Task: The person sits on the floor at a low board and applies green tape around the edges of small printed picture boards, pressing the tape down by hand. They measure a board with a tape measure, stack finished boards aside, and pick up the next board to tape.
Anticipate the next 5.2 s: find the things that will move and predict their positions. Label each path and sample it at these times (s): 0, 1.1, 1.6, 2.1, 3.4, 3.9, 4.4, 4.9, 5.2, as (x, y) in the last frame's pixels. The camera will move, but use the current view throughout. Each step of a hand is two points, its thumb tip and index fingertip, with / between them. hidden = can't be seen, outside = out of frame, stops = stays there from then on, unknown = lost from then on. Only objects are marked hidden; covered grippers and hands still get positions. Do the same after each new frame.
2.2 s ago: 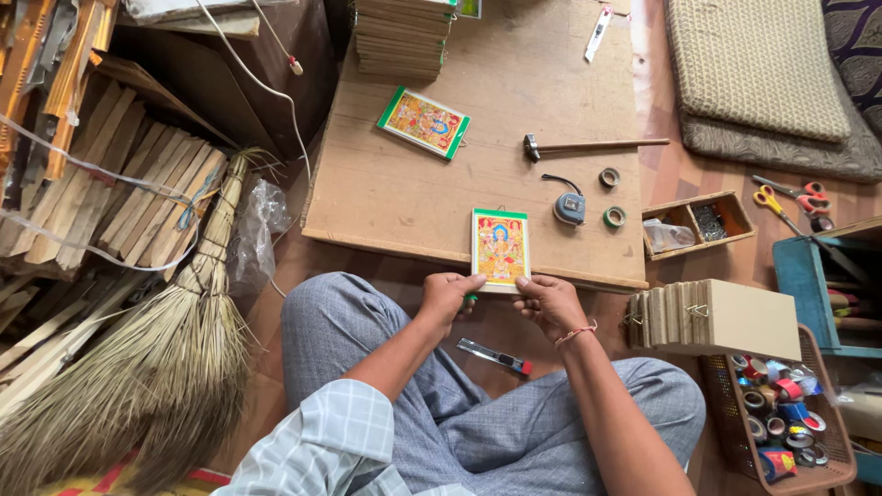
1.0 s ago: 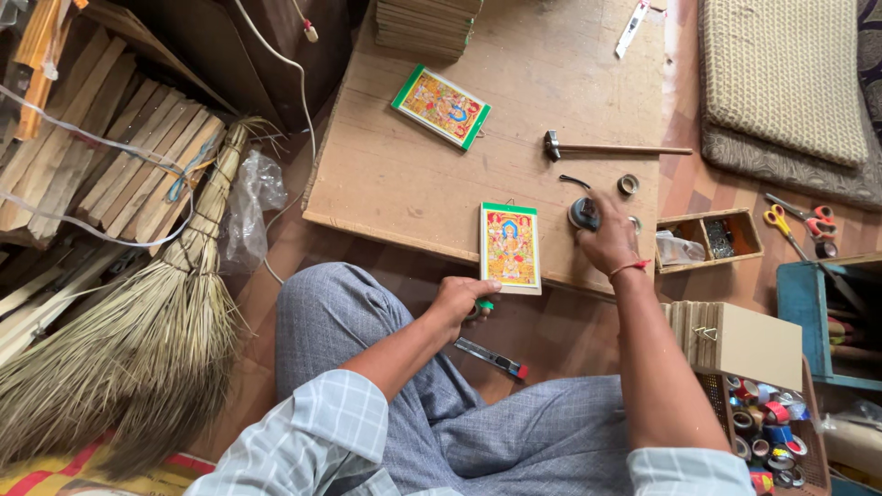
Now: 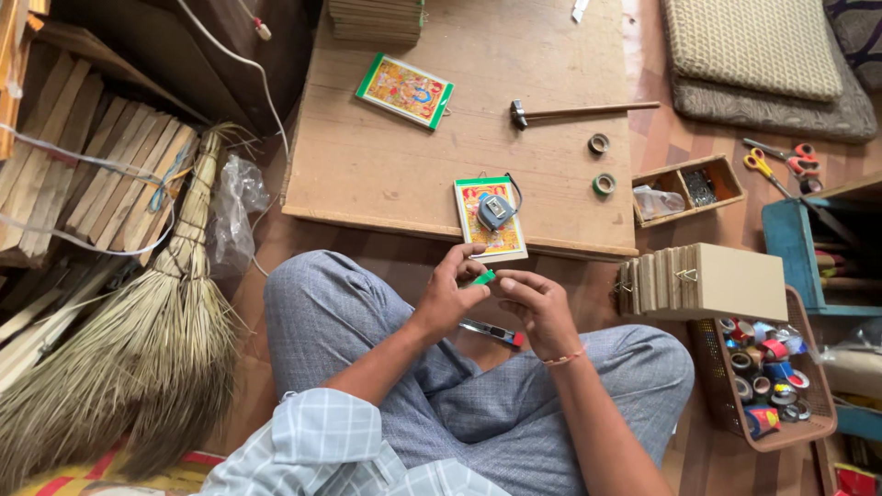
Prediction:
utility knife with red end: (491, 331) (491, 331) (491, 331) (491, 331) (491, 331) (491, 331) (491, 331) (461, 322) (489, 302)
left hand: (484, 288)/(482, 247) (475, 266)/(453, 273) (473, 268)/(460, 266) (473, 268)/(462, 265) (468, 265)/(461, 263) (474, 268)/(468, 272) (476, 272)/(477, 273) (474, 254)/(473, 255) (476, 251)/(475, 249)
right hand: (512, 284)/(502, 277) (529, 258)/(530, 257) (526, 259)/(526, 260) (526, 260)/(527, 259) (524, 261)/(532, 253) (487, 266)/(523, 251) (536, 259)/(534, 254) (478, 331)/(476, 318) (495, 306)/(496, 297)

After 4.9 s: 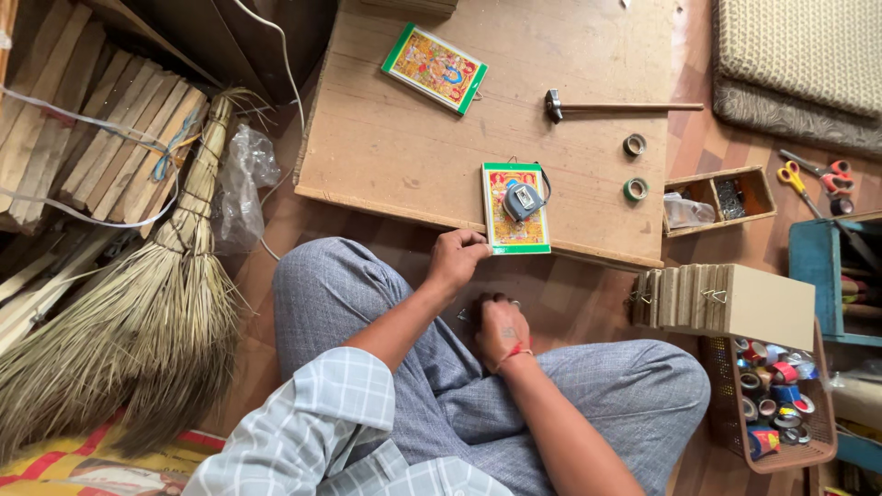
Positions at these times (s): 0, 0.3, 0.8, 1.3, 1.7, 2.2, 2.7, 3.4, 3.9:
utility knife with red end: (469, 316) (500, 299) (523, 302) (530, 296) (514, 287) (509, 270) (498, 304) (489, 321) (489, 321)
left hand: (488, 248)/(487, 248) (491, 245)/(489, 242) (498, 243)/(505, 219) (497, 243)/(504, 217) (493, 241)/(504, 216) (494, 244)/(504, 218) (491, 243)/(505, 219) (492, 241)/(502, 219) (515, 241)/(514, 248)
right hand: (483, 324)/(483, 311) (503, 301)/(506, 292) (518, 291)/(530, 261) (533, 297)/(537, 272) (514, 297)/(518, 263) (512, 293)/(513, 258) (502, 322)/(498, 291) (499, 248)/(531, 230) (522, 203)/(541, 178)

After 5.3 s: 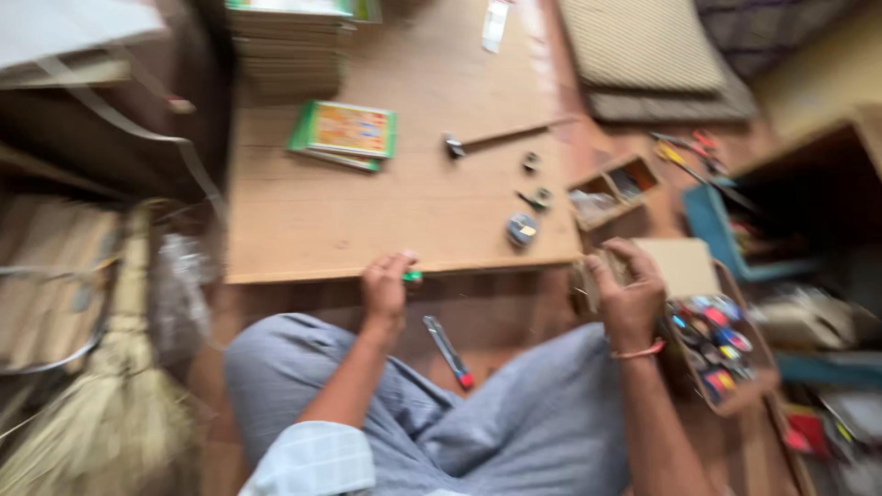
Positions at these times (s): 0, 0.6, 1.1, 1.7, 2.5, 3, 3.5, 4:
small green tape roll: (411, 278) (408, 284) (455, 321) (415, 310) (381, 307) (380, 308) (382, 290) hidden
plain beige backing board: (673, 267) (671, 262) (487, 250) (442, 261) stops
colourful deity paper print: hidden hidden hidden hidden (618, 374) (624, 380) (747, 327) (443, 260)
left hand: (407, 255)/(414, 261) (407, 259)/(414, 263) (473, 304)/(471, 294) (417, 291)/(417, 288) (386, 283)/(387, 291) (385, 283)/(387, 291) (377, 266)/(374, 265) (422, 272)/(418, 252)
right hand: (592, 260)/(608, 247) (647, 292)/(636, 231) (459, 231)/(502, 201) (653, 331)/(665, 327) (609, 385)/(642, 388) (642, 386)/(647, 389) (739, 359)/(741, 364) (466, 267)/(469, 265)

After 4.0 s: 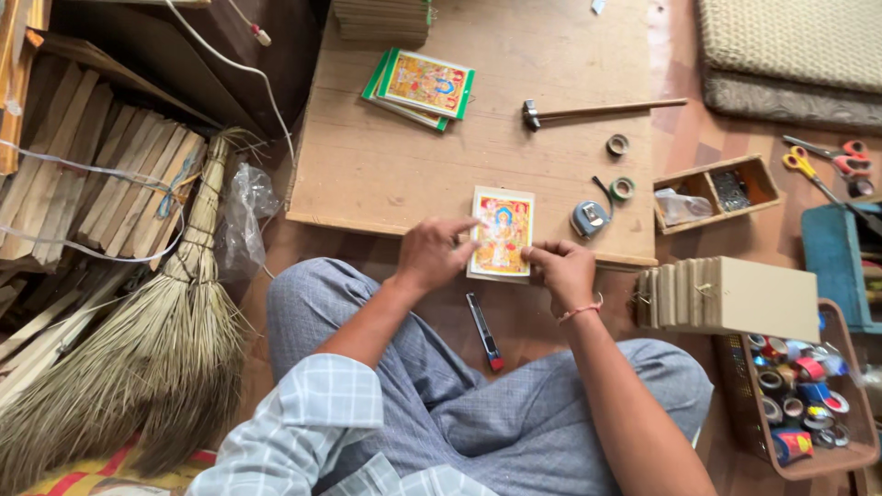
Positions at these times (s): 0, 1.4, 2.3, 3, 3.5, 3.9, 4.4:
left hand: (478, 243)/(479, 222) (479, 260)/(481, 234) stops
right hand: (527, 248)/(530, 247) (526, 251)/(531, 249) (523, 252)/(531, 251) (524, 254)/(531, 252) (524, 254)/(535, 248) (526, 252)/(532, 242) (574, 220)/(596, 193)

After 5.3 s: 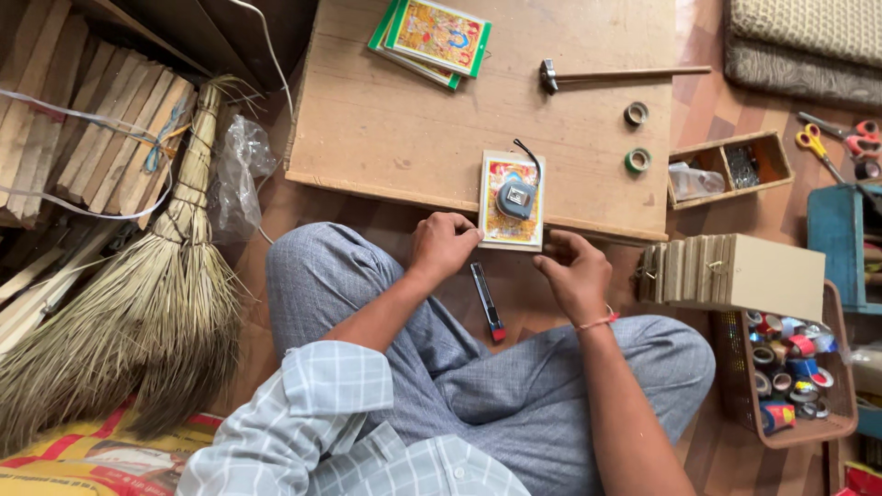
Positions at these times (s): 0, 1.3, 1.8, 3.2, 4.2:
left hand: (482, 230)/(474, 229) (490, 241)/(476, 235) stops
right hand: (538, 257)/(553, 235) (530, 244)/(534, 230) (531, 246)/(541, 226) stops

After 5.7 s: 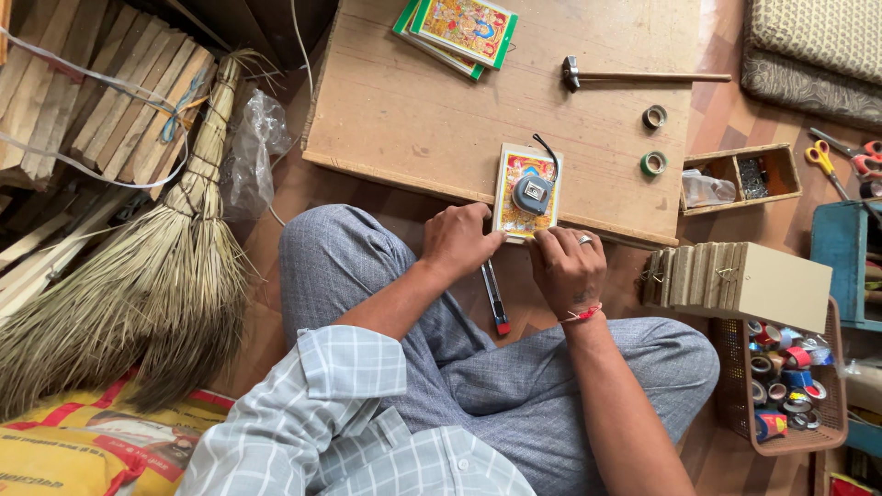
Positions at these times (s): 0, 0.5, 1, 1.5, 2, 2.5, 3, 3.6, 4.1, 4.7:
right hand: (531, 238)/(539, 235) (528, 237)/(538, 237) (526, 236)/(539, 234) (525, 237)/(540, 236) (526, 235)/(542, 232) (527, 238)/(548, 228) (527, 236)/(549, 226) (528, 236)/(550, 225) (526, 236)/(549, 225) (563, 232)/(565, 229)

